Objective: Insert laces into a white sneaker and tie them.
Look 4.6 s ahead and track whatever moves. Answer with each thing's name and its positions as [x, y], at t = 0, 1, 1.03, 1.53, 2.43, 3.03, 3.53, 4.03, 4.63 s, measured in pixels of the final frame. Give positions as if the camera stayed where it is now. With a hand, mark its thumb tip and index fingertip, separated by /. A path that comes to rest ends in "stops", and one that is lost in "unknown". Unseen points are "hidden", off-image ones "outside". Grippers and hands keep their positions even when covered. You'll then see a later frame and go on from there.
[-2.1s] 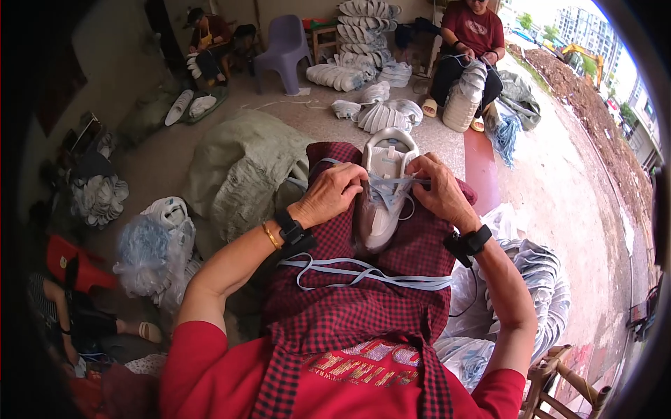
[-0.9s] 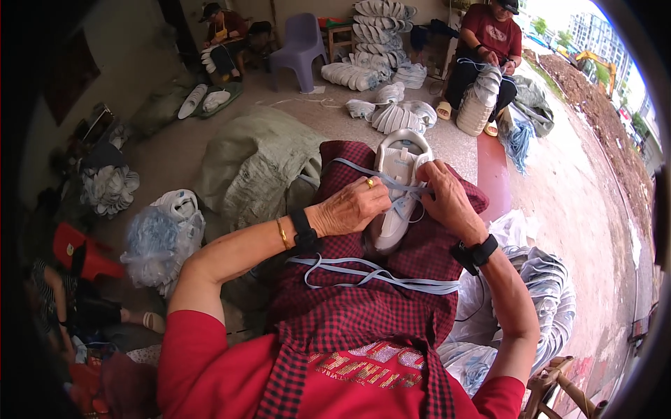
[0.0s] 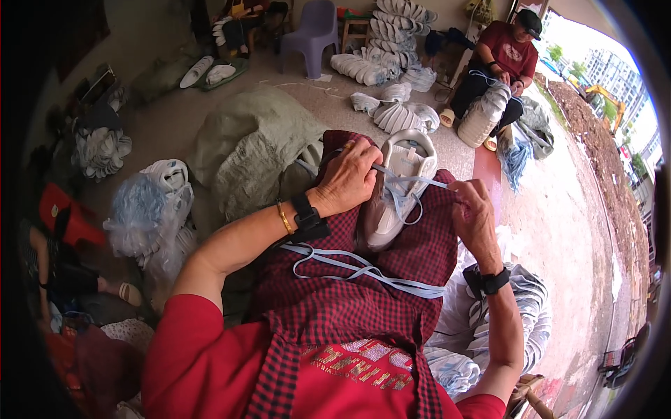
light blue shoelace: [401, 186] [396, 187] [399, 188] [400, 191] [396, 188] [400, 189] [383, 186] [382, 192] [396, 196]
left hand: [368, 172]/[374, 162] [355, 150]/[359, 139] [364, 154]/[367, 142] [388, 173]/[382, 156] [366, 167]/[369, 161] [246, 113]/[250, 109] unknown
right hand: [458, 208]/[452, 189] [432, 187]/[418, 168] [432, 188]/[418, 169] [426, 202]/[427, 183] [414, 196]/[416, 185] [507, 226]/[511, 224] [599, 296]/[600, 297] [536, 242]/[537, 237] [425, 194]/[427, 190]

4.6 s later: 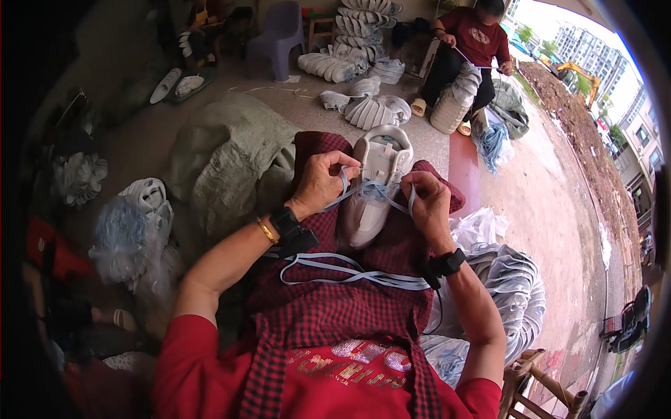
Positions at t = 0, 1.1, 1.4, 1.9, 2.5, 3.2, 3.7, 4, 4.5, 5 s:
white sneaker: [374, 188] [374, 188] [374, 188] [369, 190] [367, 192] [362, 201] [368, 198] [368, 198] [374, 190] [374, 194]
left hand: [353, 169]/[355, 167] [355, 173]/[353, 169] [355, 174]/[356, 169] [357, 173]/[357, 167] [353, 174]/[353, 168] [359, 176]/[380, 145] [418, 154]/[421, 153] [400, 162]/[398, 165] [368, 175]/[366, 172] [372, 177]/[372, 176]
right hand: [403, 186]/[404, 183] [401, 179]/[403, 176] [416, 167]/[408, 162] [379, 166]/[378, 163] [374, 171]/[376, 167] [379, 175]/[375, 167] [472, 164]/[472, 164] [434, 168]/[433, 160] [390, 155]/[388, 142] [387, 156]/[387, 147]

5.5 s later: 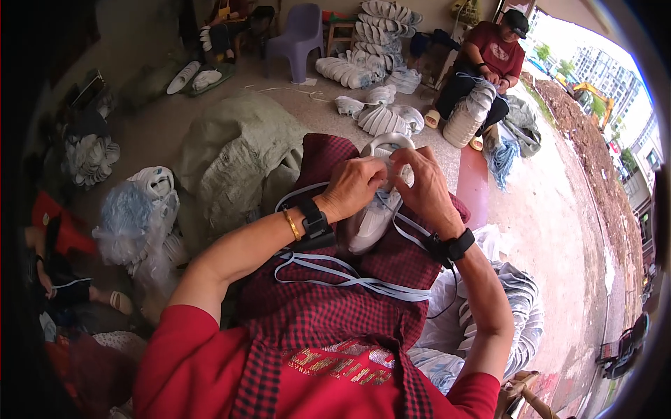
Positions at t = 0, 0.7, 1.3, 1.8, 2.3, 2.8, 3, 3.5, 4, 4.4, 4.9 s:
light blue shoelace: [382, 201] [382, 197] [395, 204] [394, 206] [376, 193] [375, 193] [377, 198] [381, 199] stops
left hand: [380, 181]/[380, 174] [356, 159]/[353, 155] [388, 188]/[389, 187] [388, 186]/[392, 184] [317, 154]/[316, 153] [332, 147]/[333, 142] [379, 157]/[385, 144] [386, 182]/[390, 169] [386, 178]/[390, 172] [390, 178]/[393, 174] [390, 177]/[401, 159]
right hand: [398, 178]/[397, 162] [520, 196]/[519, 192] [406, 198]/[408, 195] [402, 197]/[404, 177] [408, 192]/[401, 177] [361, 161]/[360, 164] [417, 174]/[413, 181] [400, 193]/[403, 190] [396, 192]/[402, 192] [399, 187]/[402, 191] [397, 185]/[396, 191]

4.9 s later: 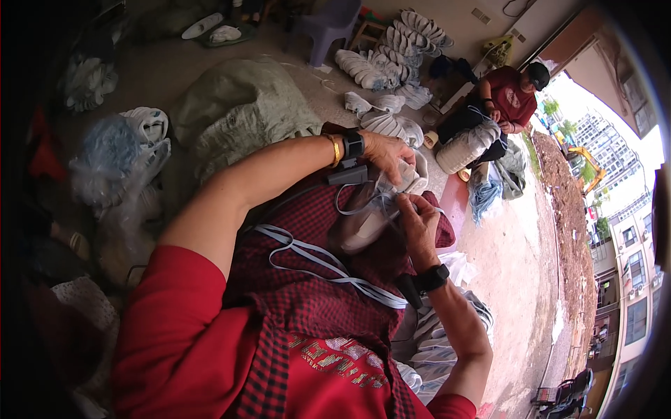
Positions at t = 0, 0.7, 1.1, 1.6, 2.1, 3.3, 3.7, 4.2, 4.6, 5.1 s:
left hand: [394, 186]/[406, 172] [380, 192]/[386, 180] [375, 192]/[374, 188] [380, 186]/[382, 182] [303, 110]/[306, 106] [358, 174]/[372, 169] [367, 171]/[363, 167] [352, 158]/[356, 149] [367, 191]/[368, 180] [364, 191]/[358, 182]
right hand: [401, 196]/[396, 201] [393, 199]/[398, 200] [394, 198]/[400, 194] [391, 199]/[394, 198] [416, 204]/[420, 194] [395, 215]/[396, 208] [407, 211]/[407, 190] [413, 208]/[414, 192] [407, 197]/[412, 198] [407, 195]/[411, 199]

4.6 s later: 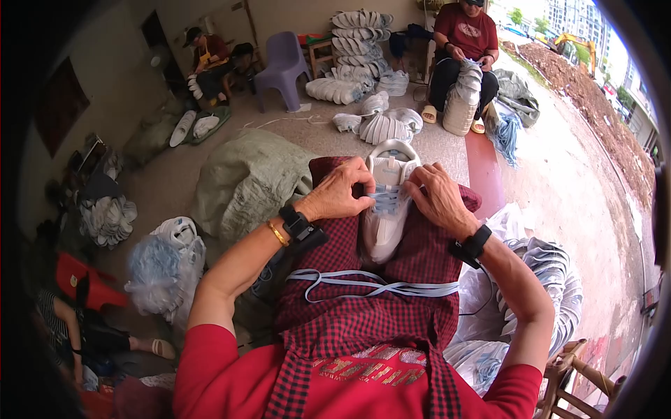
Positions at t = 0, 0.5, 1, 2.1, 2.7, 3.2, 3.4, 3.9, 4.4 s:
left hand: [370, 201]/[366, 190] [367, 202]/[359, 197] [357, 184]/[357, 174] [338, 179]/[333, 171] [137, 162]/[136, 154] [224, 148]/[225, 137] [345, 160]/[347, 154] [362, 181]/[361, 179] [370, 183]/[367, 181]
right hand: [411, 186]/[418, 184] [409, 184]/[417, 185] [410, 181]/[421, 191] [461, 193]/[461, 190] [620, 221]/[620, 220] [490, 188]/[489, 187] [424, 184]/[424, 185] [417, 189]/[421, 187] [415, 187]/[415, 181]

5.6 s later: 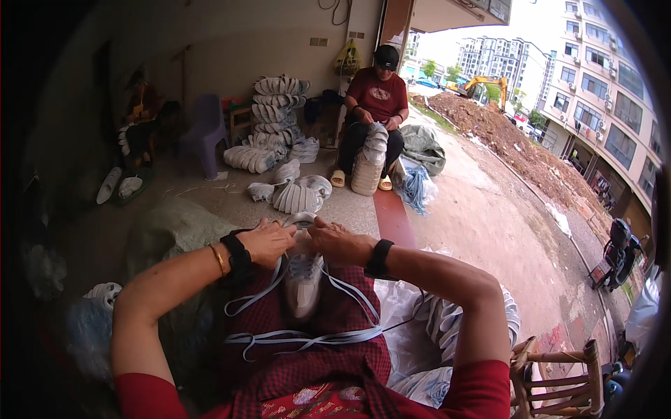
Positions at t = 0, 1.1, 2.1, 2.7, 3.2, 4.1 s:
left hand: [279, 251]/[285, 246] [318, 226]/[317, 225] [299, 189]/[310, 207] [174, 227]/[176, 226] [272, 253]/[275, 238] [192, 233]/[191, 231]
right hand: [318, 250]/[314, 249] [317, 196]/[311, 203] [318, 225]/[314, 241] [413, 225]/[407, 230] [338, 250]/[335, 242] [446, 225]/[446, 225]

